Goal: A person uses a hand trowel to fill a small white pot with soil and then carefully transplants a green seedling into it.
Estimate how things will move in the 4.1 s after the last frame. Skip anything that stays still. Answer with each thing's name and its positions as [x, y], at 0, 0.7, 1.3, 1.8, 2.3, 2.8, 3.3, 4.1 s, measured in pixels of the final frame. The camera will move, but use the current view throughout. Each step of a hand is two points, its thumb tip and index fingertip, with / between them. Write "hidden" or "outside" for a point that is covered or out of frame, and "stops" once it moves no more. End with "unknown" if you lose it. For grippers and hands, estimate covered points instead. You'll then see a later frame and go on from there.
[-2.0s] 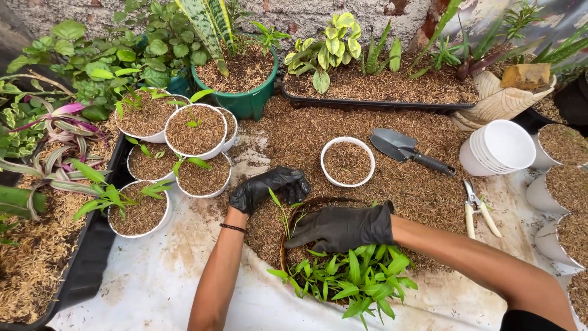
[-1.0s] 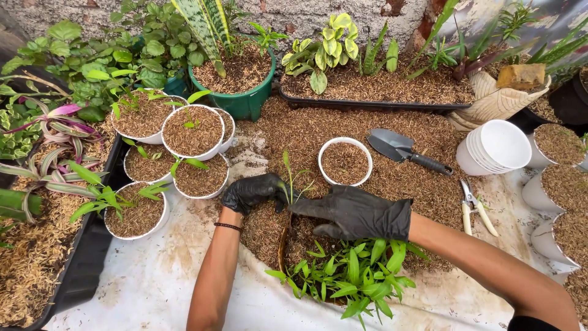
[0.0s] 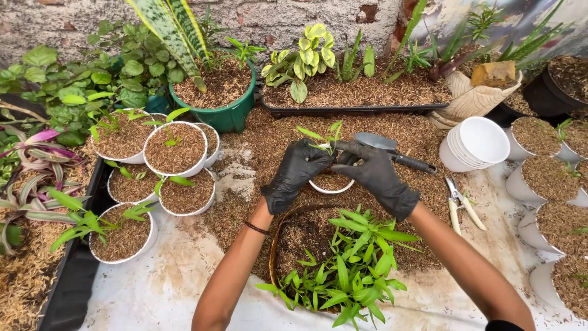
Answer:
small green seedling: [327, 141] [331, 152] [335, 158] stops
gray hand trowel with black handle: [391, 153] [391, 153] [391, 153] [390, 152] [425, 172] [405, 157] [379, 154] [380, 169]
left hand: [337, 162]/[334, 156] [336, 167]/[330, 156] [329, 165]/[327, 153] [328, 169]/[323, 160] [328, 163]/[323, 155] [328, 165]/[323, 155] [328, 162]/[321, 155] [326, 160]/[320, 151]
right hand: [333, 173]/[336, 149] [333, 162]/[337, 154] [333, 165]/[334, 156] [395, 167]/[396, 152] [440, 174]/[432, 167] [414, 164]/[409, 156] [384, 163]/[383, 150] [399, 174]/[388, 163]

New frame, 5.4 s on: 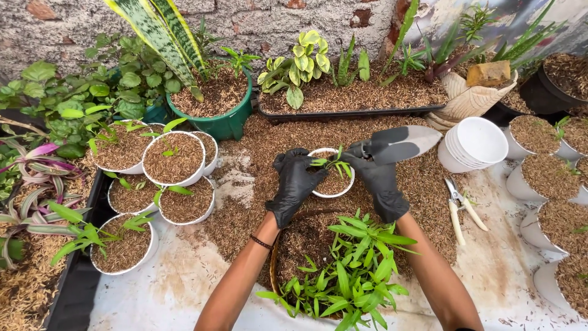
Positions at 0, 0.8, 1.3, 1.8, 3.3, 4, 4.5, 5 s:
gray hand trowel with black handle: [386, 147] [385, 146] [389, 156] [379, 164] [396, 144] [389, 157] [397, 161] [380, 153]
right hand: [343, 157]/[351, 154] [342, 159]/[350, 152] [345, 165]/[351, 160] [343, 174]/[346, 169] [347, 156]/[356, 150] [347, 166]/[351, 163] [353, 165]/[354, 163] [335, 159]/[342, 151]

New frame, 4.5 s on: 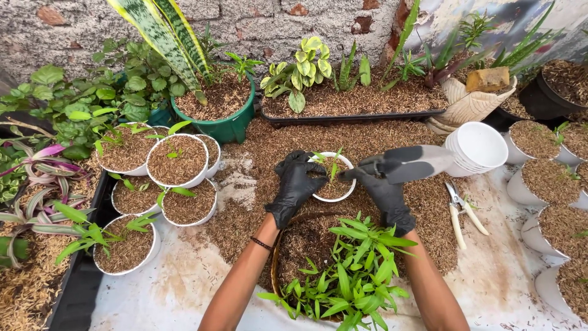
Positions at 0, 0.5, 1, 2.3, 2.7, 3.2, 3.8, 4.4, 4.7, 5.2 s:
gray hand trowel with black handle: [399, 165] [382, 156] [396, 162] [433, 165] [389, 162] [384, 150] [372, 185] [379, 152] [386, 171] [378, 172]
left hand: [324, 179]/[323, 171] [323, 181]/[322, 174] [323, 180]/[321, 173] [306, 168]/[305, 164] [315, 167]/[309, 165] [305, 158]/[300, 152] [316, 173]/[314, 166] [318, 168]/[316, 159] [321, 170]/[319, 164] [325, 173]/[322, 167]
right hand: [355, 168]/[356, 166] [337, 162]/[344, 154] [348, 164]/[354, 158] [451, 173]/[438, 164] [399, 171]/[391, 160] [393, 165]/[388, 147] [389, 193]/[380, 179] [394, 164]/[391, 148] [404, 178]/[397, 162] [395, 183]/[387, 165]

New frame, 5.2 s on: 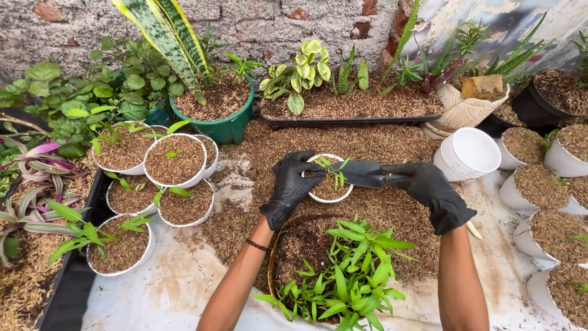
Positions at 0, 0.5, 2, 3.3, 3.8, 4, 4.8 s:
gray hand trowel with black handle: [375, 175] [377, 175] [404, 158] [392, 163] [389, 158] [375, 149] [388, 158]
right hand: [391, 185]/[384, 168] [392, 183]/[385, 168] [362, 156]/[366, 161] [347, 172]/[352, 166] [346, 165]/[350, 165] [336, 160]/[340, 150] [344, 162]/[348, 157]

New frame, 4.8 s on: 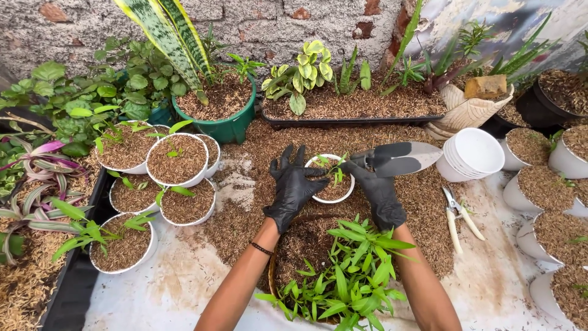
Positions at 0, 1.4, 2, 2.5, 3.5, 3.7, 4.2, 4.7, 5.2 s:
gray hand trowel with black handle: [389, 160] [392, 167] [372, 151] [387, 163] [401, 176] [398, 176] [394, 171] [386, 158] [388, 169]
left hand: [328, 181]/[326, 170] [314, 179]/[311, 172] [314, 171]/[311, 166] [325, 185]/[322, 173] stops
right hand: [344, 164]/[348, 159] [350, 169]/[353, 165] [328, 158]/[336, 152] [345, 163]/[351, 160] [354, 168]/[360, 164] [354, 167]/[359, 165] [354, 169]/[357, 169] [341, 158]/[344, 160] [353, 165]/[349, 170]

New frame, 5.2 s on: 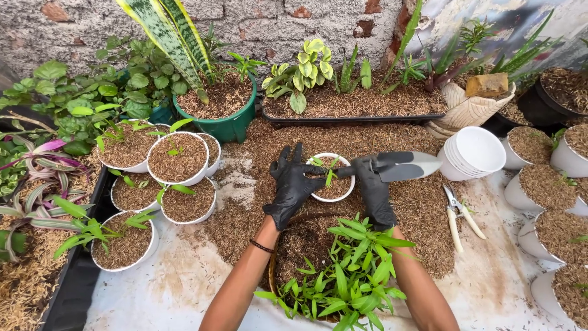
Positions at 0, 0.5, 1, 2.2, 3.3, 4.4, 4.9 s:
gray hand trowel with black handle: [389, 166] [386, 166] [393, 171] [409, 172] [376, 157] [383, 165] [369, 158]
left hand: [326, 182]/[324, 170] [322, 178]/[321, 171] [323, 179]/[321, 172] [319, 174]/[310, 155] [306, 169]/[303, 162] [313, 169]/[305, 166] [314, 170]/[311, 165]
right hand: [353, 162]/[350, 167] [348, 169]/[349, 173] [353, 180]/[355, 164] [359, 169]/[366, 165] [392, 162]/[372, 154] [397, 174]/[385, 164] [388, 165]/[378, 156]

